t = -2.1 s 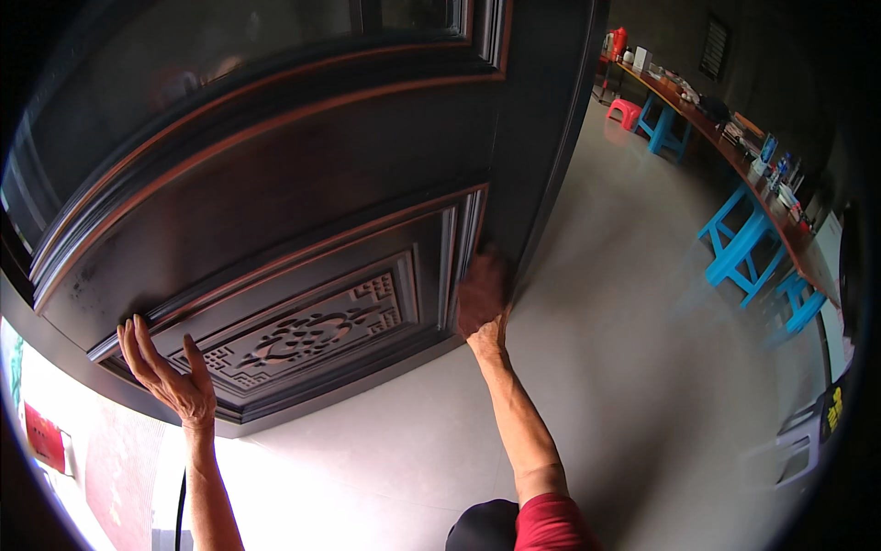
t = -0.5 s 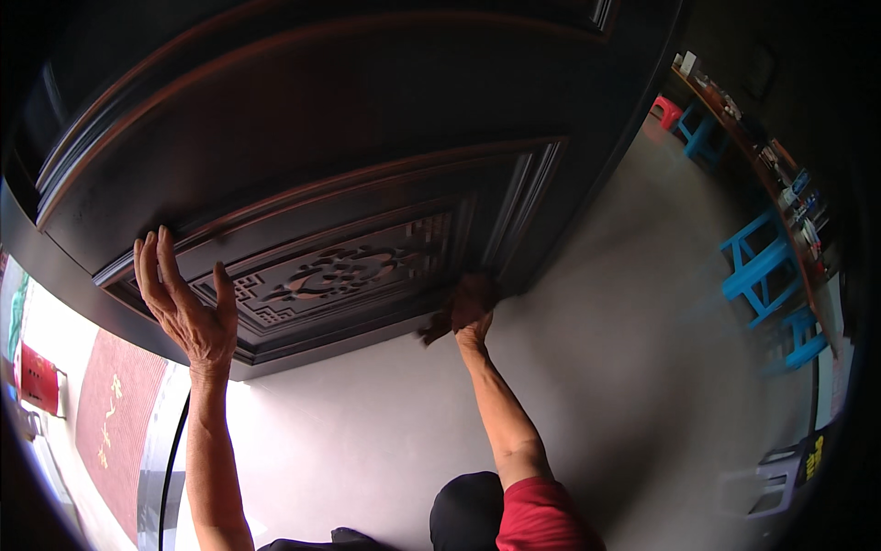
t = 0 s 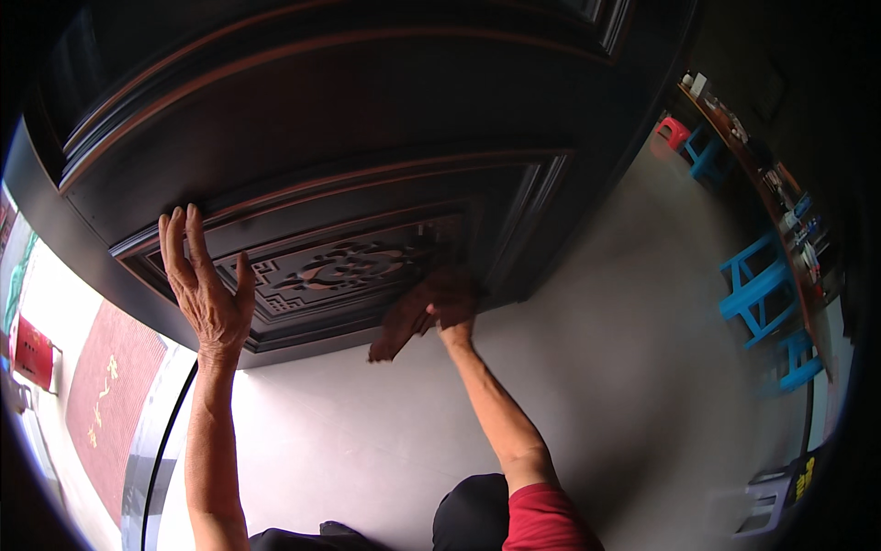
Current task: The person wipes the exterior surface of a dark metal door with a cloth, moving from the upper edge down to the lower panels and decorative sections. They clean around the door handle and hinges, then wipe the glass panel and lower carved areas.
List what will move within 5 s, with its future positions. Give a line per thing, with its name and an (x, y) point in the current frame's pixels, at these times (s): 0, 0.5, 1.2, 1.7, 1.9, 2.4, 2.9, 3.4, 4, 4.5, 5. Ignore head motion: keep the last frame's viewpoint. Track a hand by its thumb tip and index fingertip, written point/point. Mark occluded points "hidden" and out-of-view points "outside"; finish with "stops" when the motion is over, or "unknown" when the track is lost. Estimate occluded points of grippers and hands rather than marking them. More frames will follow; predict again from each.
dark brown cloth: (424, 306) (288, 295) (436, 341) (378, 359) (312, 308) (336, 236) (259, 274) (203, 257) (310, 208) (77, 254) (354, 160)
left hand: (235, 252)/(197, 207) (250, 302)/(197, 288) (331, 324)/(331, 315) (345, 310)/(395, 312) (251, 295)/(281, 272) (413, 233)/(370, 195) (290, 262)/(281, 228) (224, 247)/(219, 207) (318, 205)/(331, 168) (149, 185)/(84, 174) (374, 173)/(370, 138)
right hand: (431, 295)/(431, 283) (296, 273)/(293, 257) (442, 332)/(437, 317) (372, 351)/(348, 307) (466, 241)/(473, 188) (607, 219)/(619, 207) (575, 226)/(591, 214) (556, 214)/(585, 195) (545, 212)/(579, 186) (546, 216)/(583, 188) (552, 213)/(583, 188)

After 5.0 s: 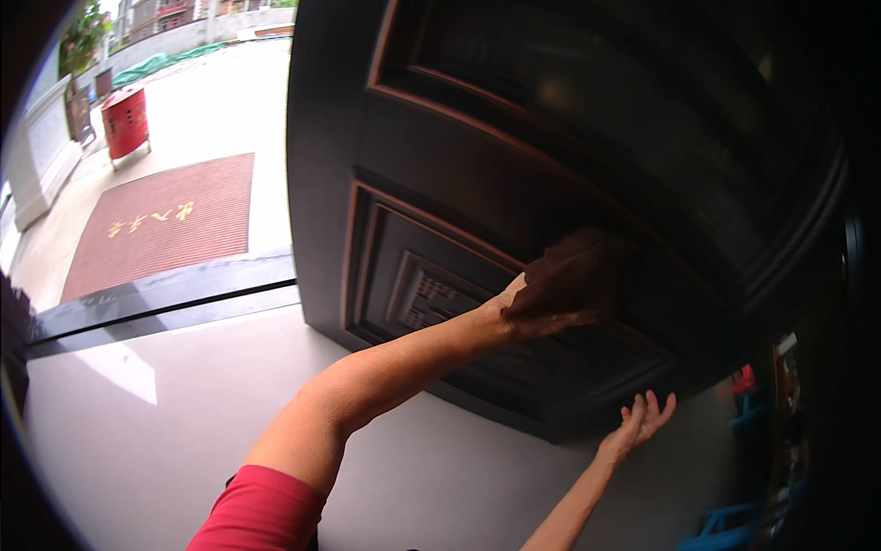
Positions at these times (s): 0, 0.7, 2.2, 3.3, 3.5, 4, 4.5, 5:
dark brown cloth: (571, 278) (326, 224) (312, 320) (358, 321) (408, 279) (385, 334) (445, 333) (533, 327)
left hand: (576, 296)/(593, 274) (405, 241)/(379, 199) (327, 303)/(303, 303) (393, 343)/(391, 325) (462, 314)/(474, 284) (389, 363)/(411, 346) (449, 349)/(462, 330) (544, 353)/(560, 336)
right hand: (645, 398)/(672, 393) (622, 394)/(651, 364) (436, 419)/(428, 408) (458, 428)/(452, 418) (457, 429)/(452, 420) (480, 427)/(476, 423) (493, 423)/(493, 429) (547, 401)/(552, 391)

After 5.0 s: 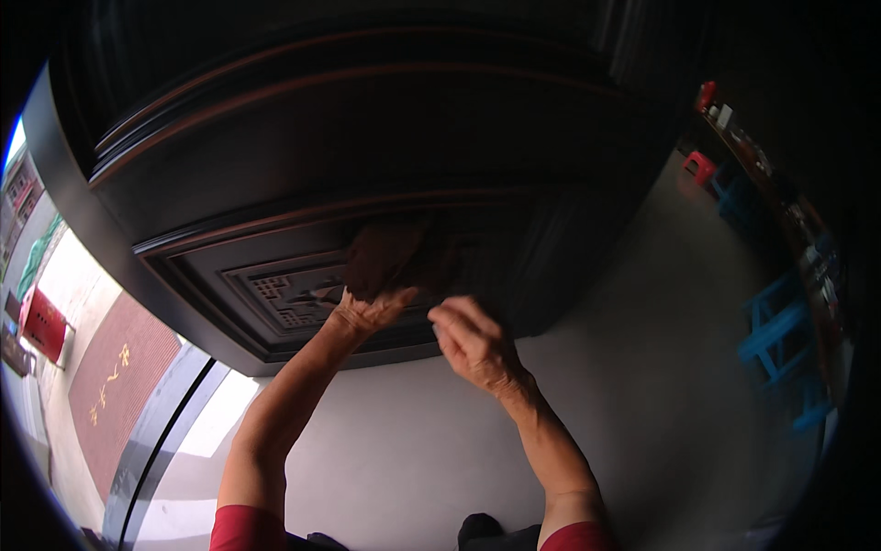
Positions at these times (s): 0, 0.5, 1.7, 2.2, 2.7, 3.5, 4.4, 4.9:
dark brown cloth: (387, 258) (374, 273) (522, 236) (472, 332) (461, 338) (338, 353) (393, 356) (272, 376)
left hand: (418, 274)/(421, 247) (399, 286)/(404, 254) (521, 255)/(530, 218) (494, 339)/(496, 318) (480, 348)/(471, 330) (356, 362)/(361, 349) (412, 366)/(409, 345) (287, 371)/(281, 354)
right hand: (443, 322)/(436, 311) (635, 215)/(622, 214) (627, 223)/(607, 223) (630, 224)/(616, 223) (629, 226)/(622, 221) (631, 227)/(622, 223) (635, 229)/(638, 227) (641, 233)/(648, 231)

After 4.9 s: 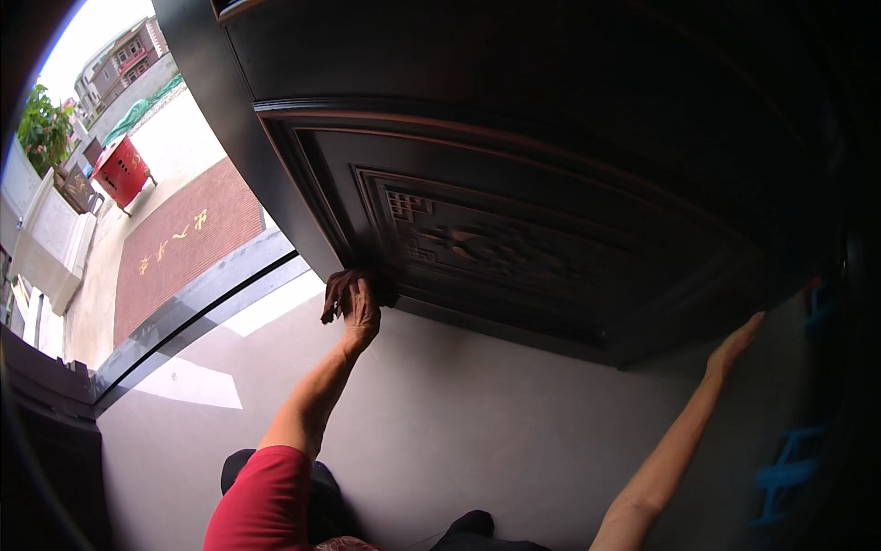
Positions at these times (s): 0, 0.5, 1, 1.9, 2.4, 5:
dark brown cloth: (350, 292) (337, 285) (359, 314) (536, 352) (610, 361) (593, 355)
left hand: (368, 293)/(369, 274) (309, 261)/(325, 250) (338, 276)/(377, 262) (494, 315)/(539, 331) (506, 310)/(529, 276) (424, 416)/(438, 398)

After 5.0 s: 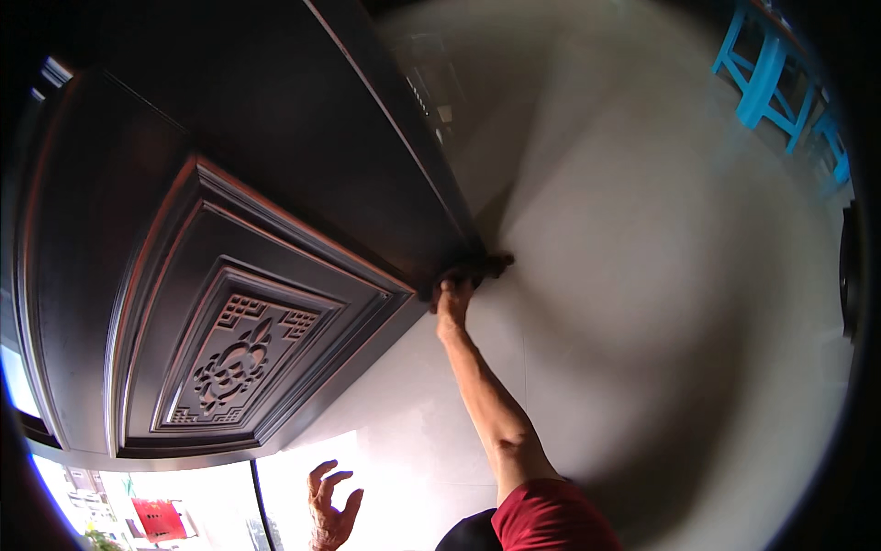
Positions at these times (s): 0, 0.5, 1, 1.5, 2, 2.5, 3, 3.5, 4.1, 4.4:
dark brown cloth: (467, 273) (427, 291) (427, 211) (425, 313) (408, 291) (242, 207) (354, 271) (142, 348) (164, 48) outside
left hand: (362, 494)/(351, 476) (356, 497)/(345, 479) (363, 499)/(354, 481) (359, 507)/(351, 490) (363, 508)/(353, 490) (363, 516)/(349, 498) (358, 531)/(347, 512) (351, 534)/(340, 515) (361, 521)/(350, 501) (362, 518)/(353, 498)
right hand: (444, 280)/(450, 275) (413, 286)/(419, 275) (399, 232)/(406, 220) (393, 321)/(394, 316) (393, 305)/(399, 295) (229, 257)/(209, 234) (329, 273)/(324, 269) (151, 385)/(149, 383) (168, 74)/(168, 59) outside

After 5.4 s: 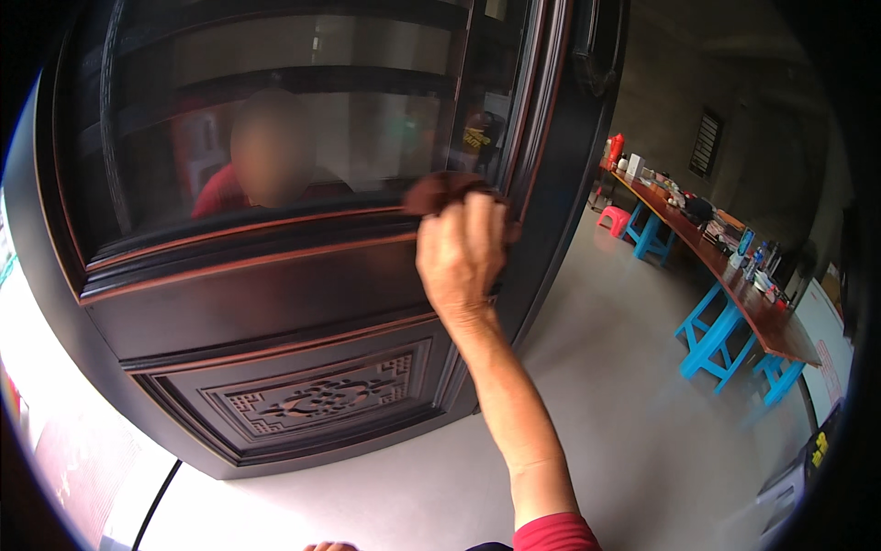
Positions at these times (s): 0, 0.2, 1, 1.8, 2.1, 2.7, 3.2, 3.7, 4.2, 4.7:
dark brown cloth: (452, 196) (507, 201) (535, 7) outside outside outside hidden hidden hidden outside
left hand: outside/(382, 543) outside/(379, 541) outside/(385, 543) outside outside outside outside stops
right hand: (443, 215)/(450, 225) (483, 219)/(490, 214) (530, 17)/(540, 1) outside outside unknown

